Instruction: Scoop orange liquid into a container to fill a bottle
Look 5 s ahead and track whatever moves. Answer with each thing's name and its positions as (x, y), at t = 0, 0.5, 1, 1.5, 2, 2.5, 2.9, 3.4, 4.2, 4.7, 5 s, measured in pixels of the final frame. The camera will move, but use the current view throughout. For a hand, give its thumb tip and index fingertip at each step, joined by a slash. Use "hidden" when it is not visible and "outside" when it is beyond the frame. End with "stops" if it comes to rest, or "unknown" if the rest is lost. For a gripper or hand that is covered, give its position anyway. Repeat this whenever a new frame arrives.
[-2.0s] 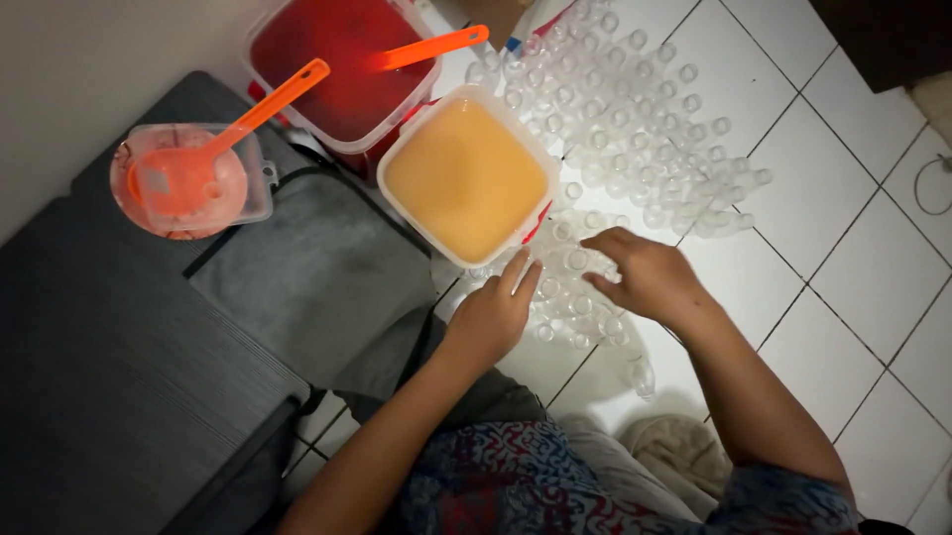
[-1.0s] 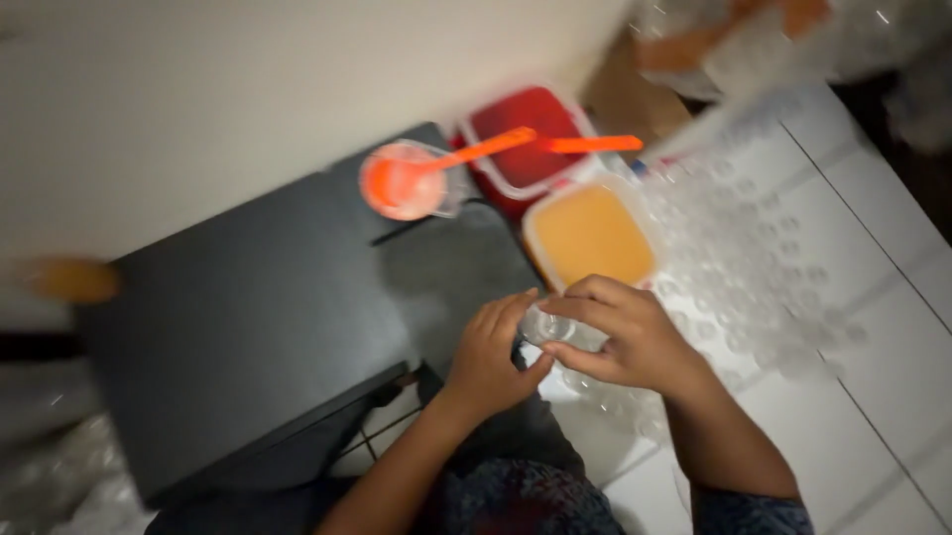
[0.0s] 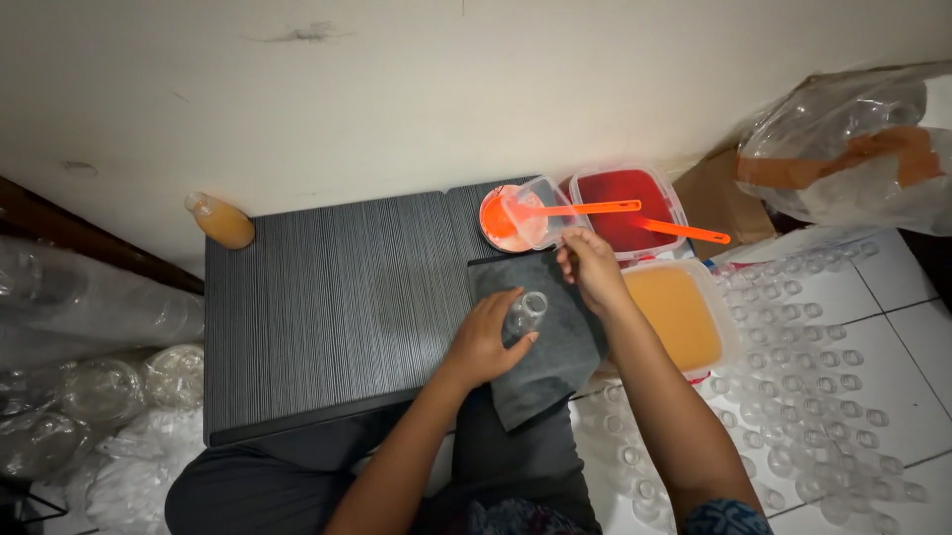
clear square plastic funnel container: (540, 213) (558, 284) (547, 294) (549, 297) (540, 296) (533, 303) (531, 305) (534, 305) (546, 304) stops
orange plastic ladle: (559, 211) (559, 211) (559, 211) (556, 210) (666, 247) (667, 328) (653, 329) (680, 329) (658, 324) (641, 333) (638, 336)
right hand: (567, 235)/(563, 239) (602, 292)/(602, 305) (583, 269)/(581, 282) (582, 194)/(579, 197) (692, 244)/(683, 242) (680, 331)/(675, 325) (661, 333)/(658, 330) (705, 331)/(697, 327) (694, 334)/(673, 321) (665, 348)/(654, 335) (661, 351)/(653, 337)

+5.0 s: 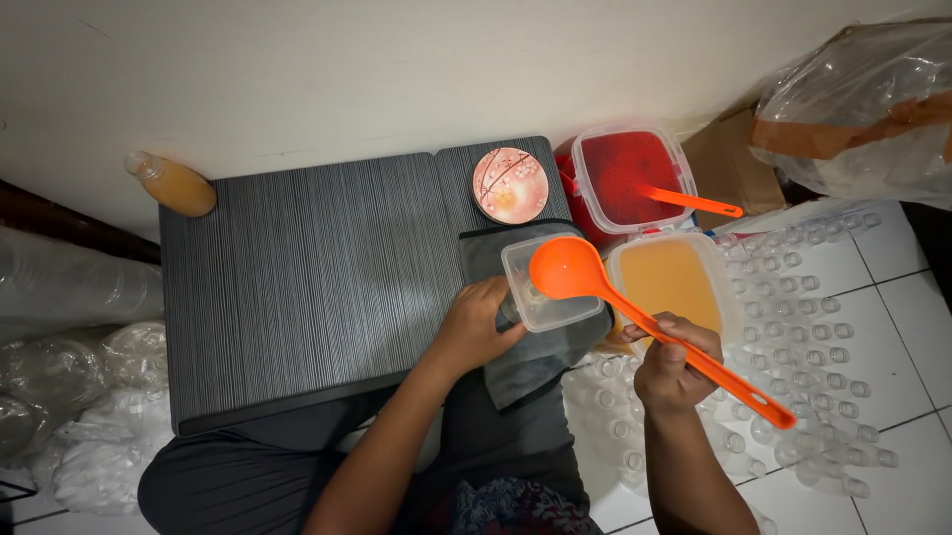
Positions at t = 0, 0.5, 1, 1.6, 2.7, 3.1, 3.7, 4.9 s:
orange plastic ladle: (643, 321) (630, 327) (610, 351) (689, 317) (698, 311) (738, 321) (656, 322) (622, 341)
right hand: (674, 345)/(663, 327) (651, 357)/(645, 338) (622, 393)/(612, 375) (694, 334)/(686, 326) (725, 322)/(708, 312) (779, 343)/(751, 321) (688, 345)/(673, 320) (636, 376)/(623, 352)

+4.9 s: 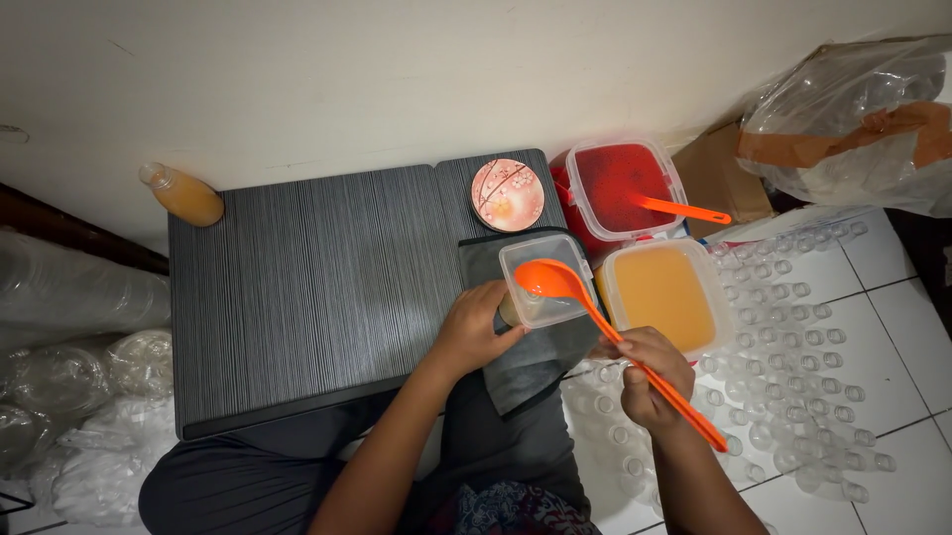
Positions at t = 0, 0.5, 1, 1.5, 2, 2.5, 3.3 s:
orange plastic ladle: (613, 336) (706, 324) (668, 313) (669, 313) (691, 313) (711, 314) (628, 321)
right hand: (628, 372)/(615, 349) (729, 357)/(708, 344) (672, 326)/(668, 317) (677, 319)/(673, 311) (715, 320)/(701, 310) (750, 330)/(727, 311) (648, 341)/(637, 315)

